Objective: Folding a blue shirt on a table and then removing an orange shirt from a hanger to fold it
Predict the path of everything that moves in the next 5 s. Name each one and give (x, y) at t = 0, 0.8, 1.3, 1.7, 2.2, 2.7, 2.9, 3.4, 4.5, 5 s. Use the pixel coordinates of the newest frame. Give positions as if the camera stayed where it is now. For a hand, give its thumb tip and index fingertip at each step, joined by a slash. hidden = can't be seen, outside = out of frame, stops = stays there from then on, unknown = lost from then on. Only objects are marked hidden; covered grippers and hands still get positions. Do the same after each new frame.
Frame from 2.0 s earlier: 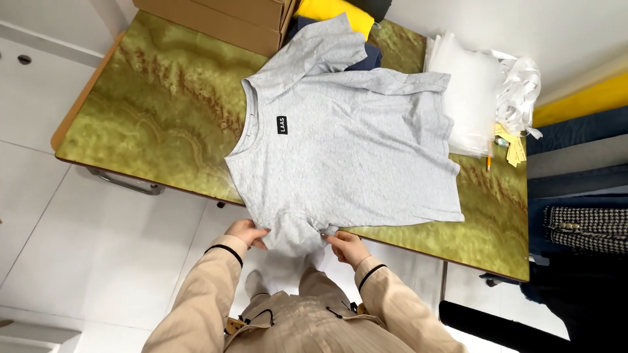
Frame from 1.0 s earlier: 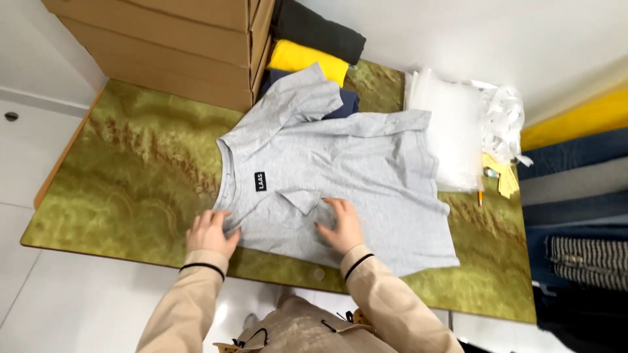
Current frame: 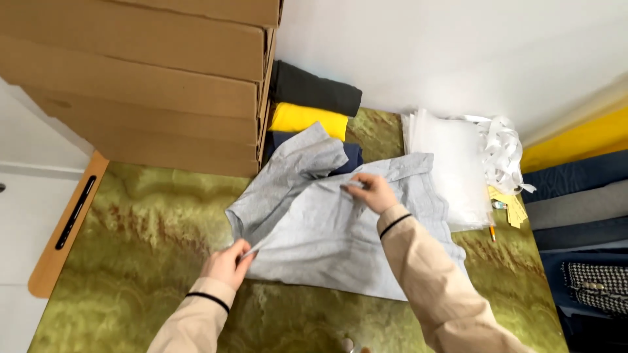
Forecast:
light gray T-shirt: (339, 226) (335, 197) (342, 204) (344, 203) (331, 277) (336, 283) (340, 283) (340, 278) (328, 256) (334, 262)
left hand: (253, 256)/(247, 257) (245, 219)/(221, 214) (251, 219)/(234, 226) (256, 227)/(240, 240) (206, 317)/(189, 327) (323, 274)/(326, 262) (332, 272)/(338, 259) (320, 256)/(317, 254) (298, 235)/(285, 223) (265, 221)/(241, 211)
right hand: (344, 188)/(346, 188) (403, 191)/(412, 182) (449, 256)/(474, 257) (447, 256)/(455, 263) (465, 314)/(469, 312) (461, 311)/(468, 303) (464, 311)/(469, 303) (479, 280)/(477, 272) (418, 245)/(430, 243) (434, 277)/(438, 274)

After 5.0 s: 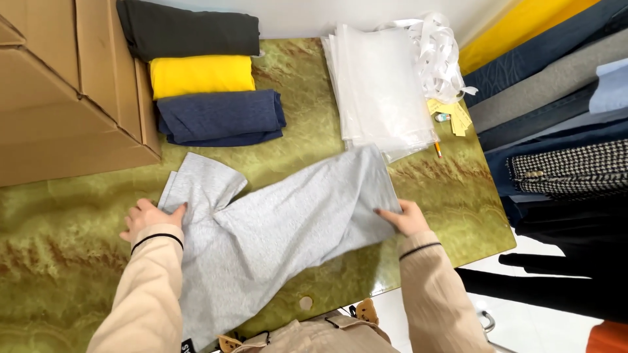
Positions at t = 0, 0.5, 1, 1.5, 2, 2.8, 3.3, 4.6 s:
light gray T-shirt: (270, 230) (281, 248) (281, 236) (286, 231) (265, 241) (277, 224) (278, 255) (246, 238)
left hand: (183, 209)/(149, 206) (205, 198)/(181, 196) (178, 183)/(167, 184) (190, 179)/(179, 176) (209, 203)/(211, 193) (199, 281)/(208, 281) (194, 247)/(178, 226) (166, 257)/(150, 264)
right hand: (375, 215)/(380, 210) (385, 213)/(392, 217) (412, 204)/(420, 204) (327, 172)/(329, 157) (228, 186)/(201, 144) (270, 263)/(266, 256) (248, 226)/(244, 200) (166, 194)/(147, 190)

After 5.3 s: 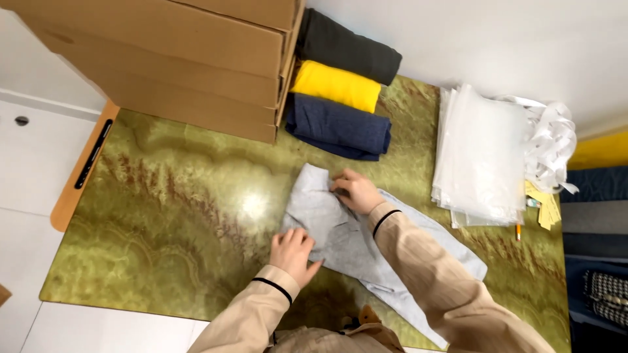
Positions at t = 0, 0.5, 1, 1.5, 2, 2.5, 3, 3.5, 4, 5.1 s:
light gray T-shirt: (358, 245) (360, 254) (351, 251) (352, 248) (347, 253) (342, 244) (340, 244) (340, 248) (318, 224) (322, 227)
left hand: (316, 264)/(311, 248) (296, 239)/(277, 230) (273, 228)/(268, 219) (309, 246)/(300, 243) (297, 236)/(280, 214) (277, 209)/(275, 204) (310, 247)/(303, 233) (307, 237)/(295, 213) (292, 229)/(295, 207) (294, 233)/(297, 224)
right hand: (339, 197)/(335, 190) (312, 193)/(288, 177) (313, 176)/(310, 167) (344, 205)/(339, 192) (325, 193)/(307, 183) (333, 186)/(331, 170) (350, 225)/(350, 205) (342, 216)/(330, 188) (335, 221)/(338, 201) (342, 240)/(344, 217)

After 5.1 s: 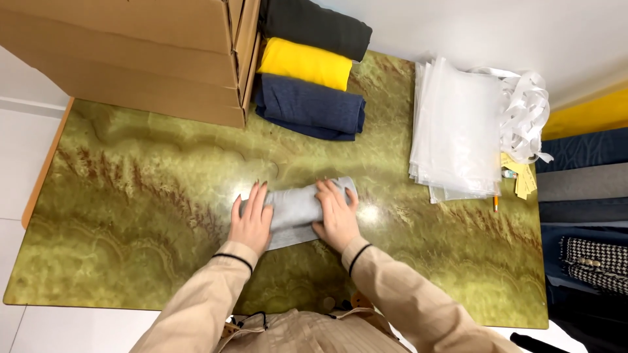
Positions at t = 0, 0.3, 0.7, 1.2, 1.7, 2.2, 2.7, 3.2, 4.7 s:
light gray T-shirt: (295, 211) (297, 227) (301, 224) (298, 227) (318, 164) (327, 60) (321, 69) stops
left hand: (267, 219)/(268, 209) (282, 265)/(271, 252) (275, 239)/(260, 221) (272, 238)/(245, 215) (290, 165)/(265, 136) (310, 63)/(296, 20) (311, 82)/(298, 46) (324, 159)/(318, 127) outside/(376, 337)
right hand: (317, 222)/(316, 199) (316, 262)/(324, 237) (329, 213)/(352, 191) (328, 219)/(342, 202) (353, 155)/(366, 146) (355, 49)/(390, 47) (347, 70)/(363, 50) (369, 146)/(381, 133) outside

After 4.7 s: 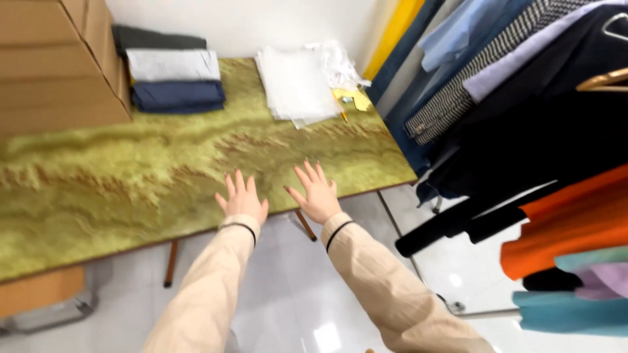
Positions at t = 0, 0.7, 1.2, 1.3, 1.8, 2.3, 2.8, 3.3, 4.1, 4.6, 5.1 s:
orange polo shirt with white collar: (569, 230) (569, 230) (569, 230) (569, 230) (569, 230) outside outside outside outside outside outside
left hand: (266, 202)/(251, 179) (363, 245)/(349, 218) (524, 260)/(515, 223) (573, 261)/(562, 221) outside outside outside outside outside outside outside
right hand: (288, 189)/(295, 169) (405, 249)/(410, 227) (590, 286)/(604, 267) outside outside outside outside outside outside outside outside

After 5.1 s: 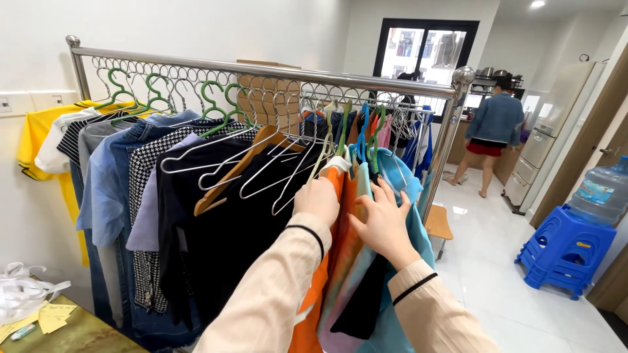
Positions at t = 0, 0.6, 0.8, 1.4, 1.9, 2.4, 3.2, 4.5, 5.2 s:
orange polo shirt with white collar: (318, 270) (331, 272) (327, 262) (304, 302) outside outside outside outside outside
green plastic hanger: (341, 145) (341, 148) (342, 140) (319, 185) (301, 295) (290, 280) (270, 333) outside outside
left hand: (325, 194)/(323, 193) (336, 185)/(337, 189) (333, 181)/(335, 187) (310, 232)/(300, 242) (290, 338)/outside (289, 332)/(279, 351) outside outside outside
right hand: (349, 216)/(355, 205) (353, 219)/(358, 207) (352, 219)/(357, 207) (354, 215)/(361, 205) (292, 306)/(302, 303) (283, 277)/(292, 277) (257, 320)/(282, 337) outside outside

